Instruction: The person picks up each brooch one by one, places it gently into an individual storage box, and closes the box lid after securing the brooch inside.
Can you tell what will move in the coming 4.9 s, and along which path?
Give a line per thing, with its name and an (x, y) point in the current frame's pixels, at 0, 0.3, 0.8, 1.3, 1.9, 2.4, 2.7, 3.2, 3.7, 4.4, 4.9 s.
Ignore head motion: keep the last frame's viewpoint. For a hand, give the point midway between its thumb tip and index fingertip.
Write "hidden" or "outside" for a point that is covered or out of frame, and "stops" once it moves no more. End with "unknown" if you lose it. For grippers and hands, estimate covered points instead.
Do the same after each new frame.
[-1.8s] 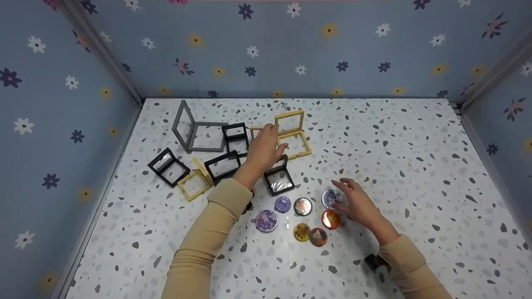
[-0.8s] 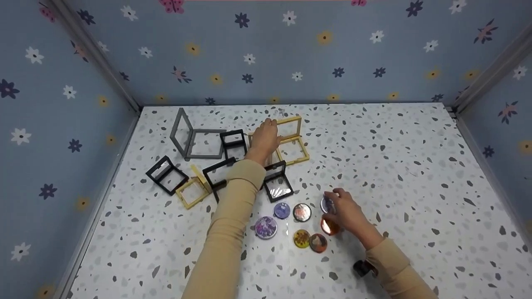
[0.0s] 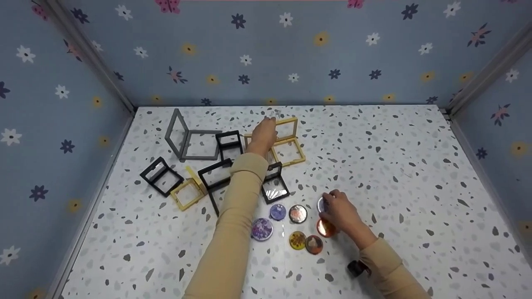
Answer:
large yellow display box: (287, 144) (287, 144) (288, 145) (292, 149) (298, 154) (303, 159) (308, 163) (315, 171) (320, 178) stops
lavender and white round brooch: (326, 205) (327, 205) (326, 205) (327, 204) (327, 203) (325, 199) (324, 196) (323, 191) stops
left hand: (271, 122) (270, 130) (270, 128) (276, 130) (283, 139) (287, 145) (292, 149) (299, 155) (304, 161) stops
right hand: (315, 201) (316, 201) (316, 201) (316, 200) (317, 199) (317, 194) (316, 191) (315, 186) stops

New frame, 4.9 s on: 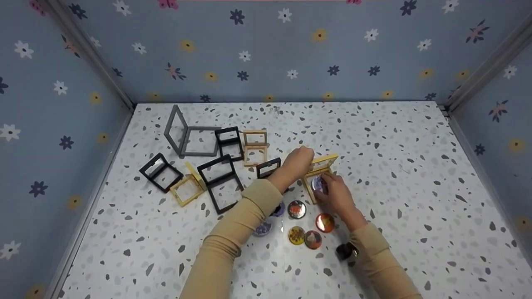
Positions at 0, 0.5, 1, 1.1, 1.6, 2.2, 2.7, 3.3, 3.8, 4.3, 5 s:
left hand: (303, 161) (302, 164) (305, 170) (306, 171) (309, 180) (308, 187) (312, 190) (316, 193) (318, 193) (311, 192) (288, 166)
right hand: (312, 179) (319, 181) (328, 186) (328, 186) (327, 187) (327, 189) (328, 187) (327, 187) (326, 187) (329, 186) (321, 193)

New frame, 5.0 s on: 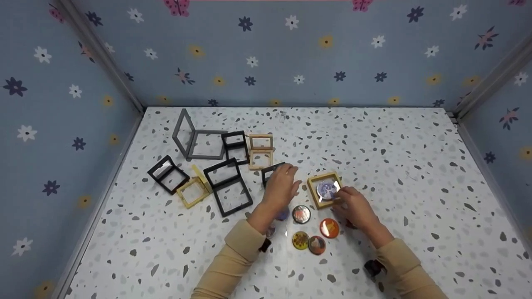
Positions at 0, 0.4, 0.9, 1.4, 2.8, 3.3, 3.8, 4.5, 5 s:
large yellow display box: (326, 190) (326, 190) (328, 189) (338, 186) (369, 173) (377, 169) (383, 166) stops
lavender and white round brooch: (326, 190) (326, 190) (328, 190) (338, 187) (369, 173) (377, 169) (383, 166) stops
small black display box: (271, 177) (271, 177) (277, 183) stops
left hand: (293, 171) (273, 164) (260, 166) (259, 166) (259, 170) stops
right hand: (326, 199) (324, 201) (325, 198) (334, 195) (364, 181) (373, 175) (380, 174) (379, 173) (360, 185)

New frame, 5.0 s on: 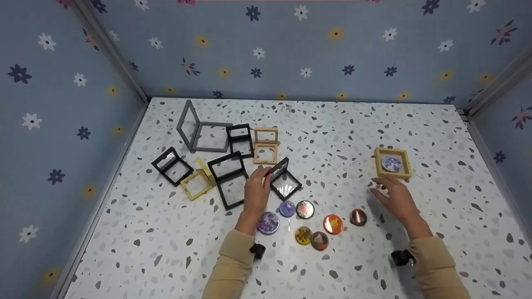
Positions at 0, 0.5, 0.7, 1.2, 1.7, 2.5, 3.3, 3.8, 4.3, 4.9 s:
dark brown round brooch: (358, 217) (358, 217) (358, 217) (358, 217) (358, 215) (349, 208) (323, 196) (306, 192) (297, 187) (287, 184)
right hand: (366, 181) (348, 200) (346, 209) (346, 215) (346, 214) (336, 205) (310, 192) (293, 188) (286, 183) (276, 179)

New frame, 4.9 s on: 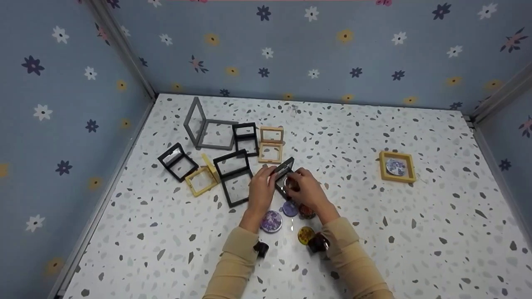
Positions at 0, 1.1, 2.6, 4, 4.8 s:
left hand: (271, 166) (271, 166) (274, 169) (286, 191) (284, 192)
right hand: (280, 178) (280, 179) (292, 184) stops

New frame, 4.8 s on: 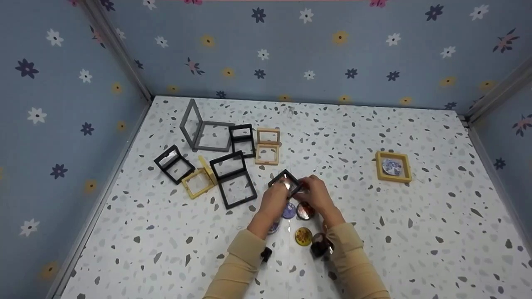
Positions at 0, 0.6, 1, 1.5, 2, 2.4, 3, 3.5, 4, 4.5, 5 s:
small black display box: (285, 184) (285, 184) (286, 185) (286, 186) (286, 186) (292, 185) (304, 185) (316, 183) (330, 180) (339, 179) (349, 176)
dark brown round brooch: (285, 184) (285, 184) (286, 185) (286, 187) (286, 186) (292, 185) (304, 185) (317, 183) (331, 181) (339, 178) (349, 176)
left hand: (281, 194) (279, 191) (280, 190) (278, 183) (270, 170) (263, 152) (258, 131) (261, 130) (261, 134) stops
right hand: (289, 185) (289, 186) (293, 184) (290, 186) (289, 190) (293, 189) (306, 187) (318, 186) (331, 186) (341, 183) (351, 180)

